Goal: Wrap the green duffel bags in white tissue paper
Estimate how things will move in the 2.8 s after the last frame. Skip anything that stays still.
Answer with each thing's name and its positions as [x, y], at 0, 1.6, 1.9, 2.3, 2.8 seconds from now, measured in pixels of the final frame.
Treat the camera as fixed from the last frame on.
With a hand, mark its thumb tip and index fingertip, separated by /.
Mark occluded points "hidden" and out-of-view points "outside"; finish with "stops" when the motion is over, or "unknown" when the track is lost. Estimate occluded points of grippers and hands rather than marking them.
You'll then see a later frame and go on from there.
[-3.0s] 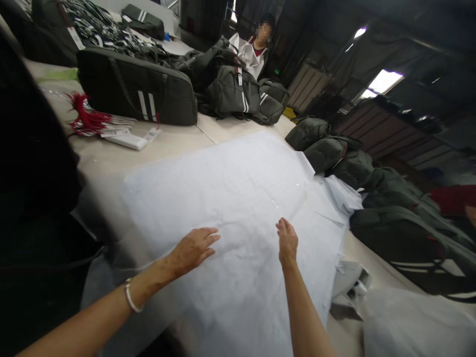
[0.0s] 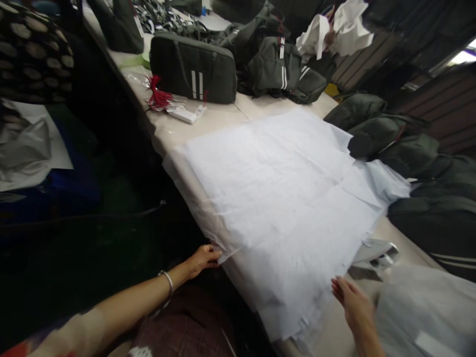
white tissue paper sheet: [271, 203] [256, 210] [256, 210] [275, 215] [284, 215]
right hand: [336, 274]/[339, 278] [355, 283]/[352, 284] [388, 263]/[382, 267] [379, 268]/[379, 268] [357, 275]/[353, 271]

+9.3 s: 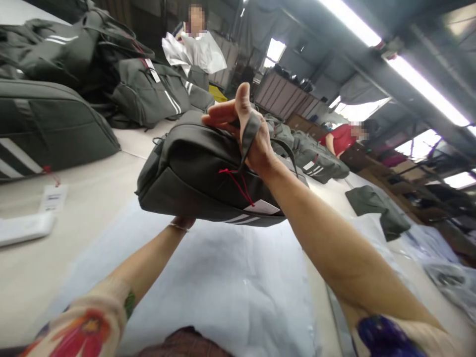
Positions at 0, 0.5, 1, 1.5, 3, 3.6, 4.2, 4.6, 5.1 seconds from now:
green duffel bag with white stripes: [219, 177] [215, 187] [228, 200] [226, 199] [219, 200] [222, 207] [226, 202] [229, 204] [226, 198]
right hand: [252, 79]/[210, 113] [220, 131]/[202, 149] [214, 149]/[199, 161] [203, 163]/[207, 149] [261, 177]/[255, 172] [263, 171]/[256, 170] [255, 173]/[254, 170] [253, 174]/[255, 168] [288, 196]/[286, 192]

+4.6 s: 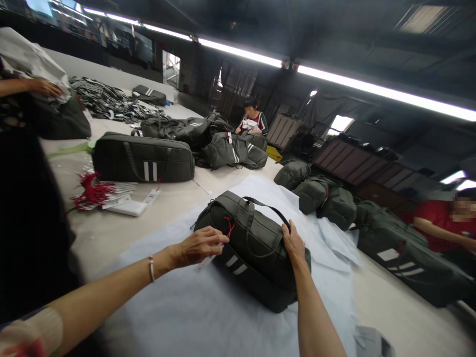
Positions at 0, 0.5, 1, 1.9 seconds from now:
green duffel bag with white stripes: [251, 250] [250, 242] [248, 232] [254, 248]
left hand: [218, 247]/[219, 253] [172, 250]/[175, 236] [221, 224]/[221, 217] [170, 214]/[165, 214]
right hand: [283, 226]/[289, 222] [324, 269]/[326, 266] [291, 282]/[291, 276] [312, 266]/[321, 259]

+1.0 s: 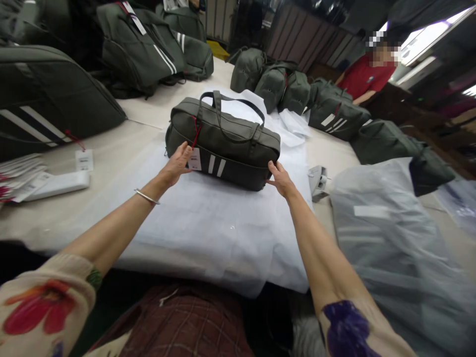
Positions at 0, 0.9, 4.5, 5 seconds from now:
white tissue paper sheet: [219, 203] [219, 203] [233, 123] [220, 117]
green duffel bag with white stripes: [223, 144] [234, 155] hidden [205, 161]
left hand: [191, 146]/[188, 142] [124, 165]/[119, 169] unknown
right hand: [270, 161]/[269, 159] [284, 142]/[289, 136] [266, 110]/[266, 107] [260, 110]/[261, 98]

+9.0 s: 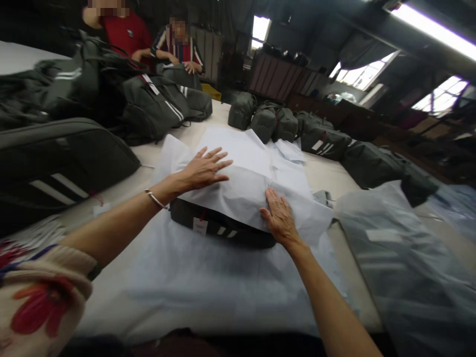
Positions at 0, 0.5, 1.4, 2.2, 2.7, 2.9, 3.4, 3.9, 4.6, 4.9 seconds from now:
white tissue paper sheet: [234, 198] [225, 198] [243, 217] [221, 223] [215, 233] [218, 241] [219, 231] [225, 215] [223, 199] [220, 195]
left hand: [228, 181]/[232, 166] [155, 218]/[157, 222] [256, 222]/[271, 207] [258, 223]/[273, 211] [257, 224]/[272, 212] [257, 224]/[272, 212] [254, 224]/[268, 217] [224, 184]/[233, 182] [124, 164]/[130, 172] [154, 147]/[151, 151]
right hand: [263, 211]/[267, 192] [266, 209]/[269, 192] [268, 350]/[254, 341] outside outside outside [303, 217]/[307, 223] [280, 190]/[280, 191] [283, 194]/[283, 192] [282, 190]/[281, 187]

